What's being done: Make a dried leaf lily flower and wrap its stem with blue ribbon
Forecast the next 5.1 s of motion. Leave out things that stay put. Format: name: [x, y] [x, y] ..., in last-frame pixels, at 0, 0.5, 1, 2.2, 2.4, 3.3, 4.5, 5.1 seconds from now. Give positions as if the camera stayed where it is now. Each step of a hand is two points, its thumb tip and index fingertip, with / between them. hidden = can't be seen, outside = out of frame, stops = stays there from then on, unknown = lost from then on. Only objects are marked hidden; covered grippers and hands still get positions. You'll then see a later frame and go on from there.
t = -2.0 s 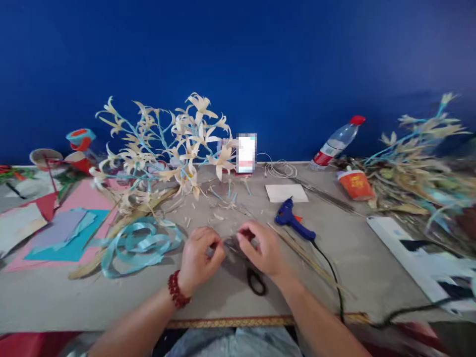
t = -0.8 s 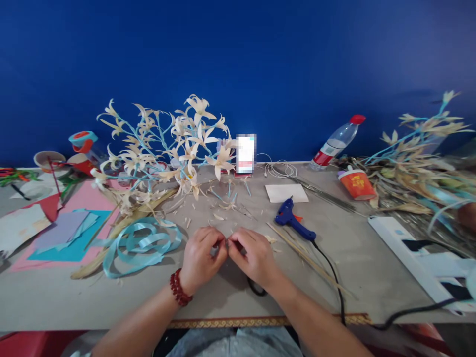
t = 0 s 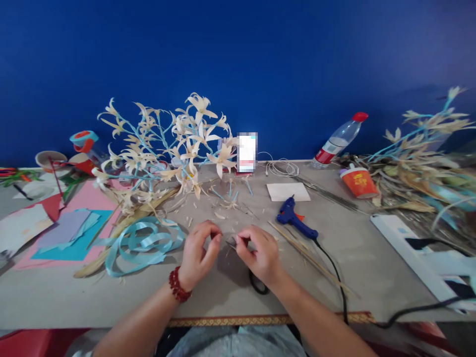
small dried leaf petal: [225, 237] [227, 238] [227, 238] [227, 241] [227, 239] [223, 218] [221, 217] hidden
left hand: [217, 235]/[221, 238] [224, 239]/[227, 246] [224, 240]/[226, 247] [220, 239]/[221, 247] [222, 240]/[223, 246] [218, 218]/[222, 217] [214, 232]/[217, 237] [222, 200]/[220, 194]
right hand: [239, 237]/[238, 244] [232, 239]/[232, 242] [231, 239]/[231, 242] [240, 235]/[240, 240] [236, 237]/[235, 236] [227, 249]/[231, 255] [224, 256]/[230, 260] [224, 253]/[229, 257]

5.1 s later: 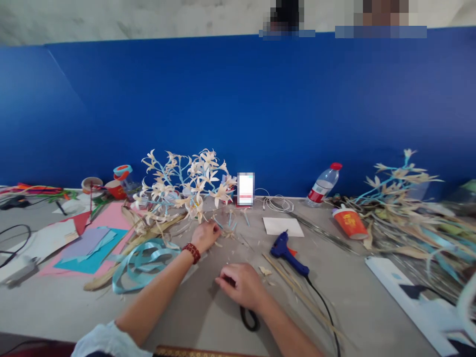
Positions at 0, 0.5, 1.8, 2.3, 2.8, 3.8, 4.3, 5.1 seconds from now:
black-handled scissors: [245, 308] [245, 308] [245, 292] [237, 279] [220, 273] [220, 280] [221, 277] [218, 268]
small dried leaf piece: [220, 229] [216, 241] [209, 248] [213, 248] [214, 252] stops
left hand: [222, 229]/[221, 223] [213, 235]/[213, 238] [210, 248]/[207, 254] [212, 247]/[212, 254] [215, 251]/[214, 260] stops
right hand: [219, 279]/[223, 285] [225, 264]/[229, 271] [258, 315]/[256, 293] [241, 296]/[246, 304] [227, 298]/[229, 298] [222, 310]/[226, 302] [222, 308]/[228, 302] [218, 296]/[229, 301]

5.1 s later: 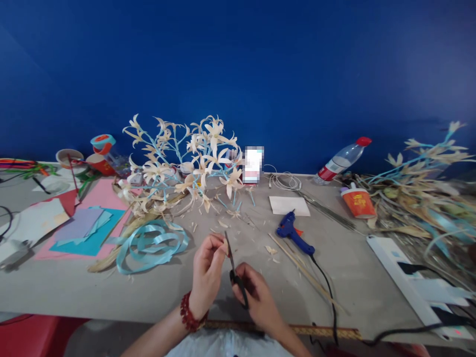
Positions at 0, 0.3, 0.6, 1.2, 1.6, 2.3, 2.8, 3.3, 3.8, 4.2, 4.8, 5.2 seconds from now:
black-handled scissors: [234, 272] [243, 269] [243, 276] [253, 278] [248, 284] [247, 281] [260, 296] stops
small dried leaf piece: [225, 244] [221, 239] [221, 223] stops
long curved dried leaf strip: hidden hidden hidden hidden hidden hidden [165, 243] [243, 266] [249, 263] [252, 260] [262, 259] [262, 258]
thin dried leaf strip: hidden hidden hidden hidden hidden hidden hidden hidden hidden [170, 218] [234, 259] [234, 262]
left hand: [224, 244]/[226, 254] [217, 236]/[220, 244] [217, 219]/[219, 223] [181, 221]/[185, 217] [178, 232]/[182, 230] [176, 228]/[180, 227] [168, 266]/[178, 259] [224, 303]/[241, 306] [177, 211]/[176, 214] [173, 223]/[175, 224] [232, 260]/[235, 245] [235, 263]/[233, 266]
right hand: [230, 284]/[239, 285] [236, 276]/[247, 283] [248, 285]/[249, 279] [258, 287]/[254, 278] [261, 290]/[254, 280] [259, 289]/[257, 281] [255, 269]/[259, 278] [235, 273]/[239, 275] [237, 274]/[242, 279] [241, 270]/[246, 274] [237, 258]/[239, 259] [237, 257]/[240, 263]

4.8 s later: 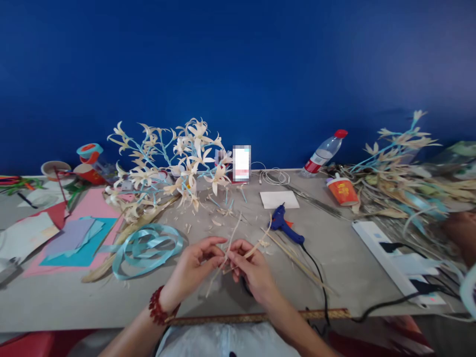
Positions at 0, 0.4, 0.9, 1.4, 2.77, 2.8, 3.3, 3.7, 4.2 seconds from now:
long curved dried leaf strip: [252, 251] [252, 250] [255, 254] [245, 237] [251, 242] [250, 244] [252, 242] [259, 246] [259, 254]
thin dried leaf strip: [226, 254] [226, 256] [157, 283] hidden hidden hidden hidden hidden hidden
left hand: [223, 255]/[227, 241] [227, 258]/[225, 261] [156, 296]/[156, 303] [173, 304]/[172, 315] [233, 261]/[229, 261] [232, 260]/[229, 261] [230, 259]/[228, 261] [235, 259]/[232, 261] [231, 256]/[232, 257]
right hand: [229, 253]/[231, 254] [228, 252]/[233, 258] [235, 257]/[237, 251] [230, 249]/[234, 250] [231, 256]/[236, 262] [231, 256]/[236, 263] [236, 254]/[241, 260] stops

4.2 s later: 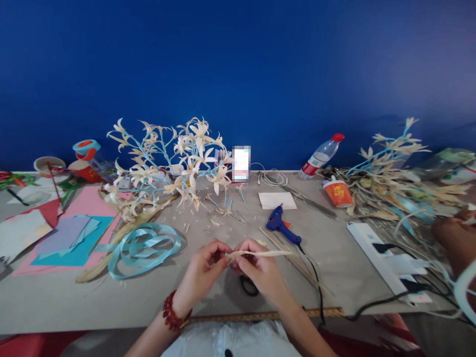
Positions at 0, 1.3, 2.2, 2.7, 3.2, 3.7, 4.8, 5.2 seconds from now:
long curved dried leaf strip: [258, 254] [245, 238] [237, 236] [239, 235] [243, 234] [214, 233] [265, 250] [251, 230]
left hand: [231, 256]/[232, 256] [235, 260]/[232, 263] [235, 258]/[232, 261] [231, 261]/[233, 264] [228, 260]/[231, 262] [214, 252]/[214, 254] [232, 264]/[232, 267] [230, 256]/[229, 264]
right hand: [236, 256]/[239, 261] [235, 257]/[238, 260] [238, 262]/[241, 266] [240, 264]/[242, 268] [239, 267]/[239, 271] [352, 222]/[350, 237] [234, 256]/[235, 259] [254, 247]/[252, 243]

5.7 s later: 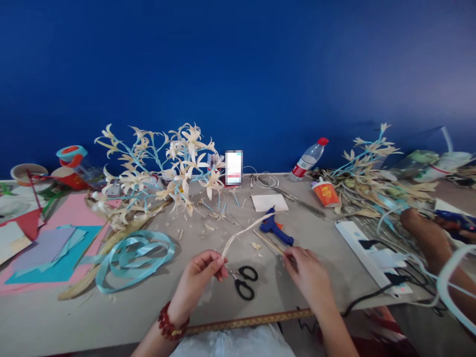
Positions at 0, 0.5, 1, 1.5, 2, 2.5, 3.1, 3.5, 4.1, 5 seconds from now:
long curved dried leaf strip: [244, 231] [243, 228] [260, 251] [246, 247] [252, 249] [246, 251] [241, 249] [231, 261] [233, 250] [249, 250]
straight dried leaf strip: [283, 255] [281, 251] [229, 266] [229, 271] [231, 273] [229, 276] [230, 274] [237, 278] [230, 272] [228, 266]
left hand: [223, 257]/[223, 267] [220, 255]/[222, 266] [226, 265]/[225, 279] [225, 270]/[224, 284] [225, 270]/[224, 283] [223, 274]/[225, 285] [226, 276]/[227, 274] [226, 275]/[227, 280] [229, 273]/[233, 276] [223, 271]/[224, 276]
right hand: [286, 256]/[285, 259] [280, 253]/[275, 251] [229, 265]/[231, 282] [227, 265]/[231, 285] [231, 266]/[231, 289] [229, 270]/[233, 293] [231, 267]/[233, 289] [239, 272]/[246, 296] [232, 271]/[235, 294] [234, 268]/[233, 285]

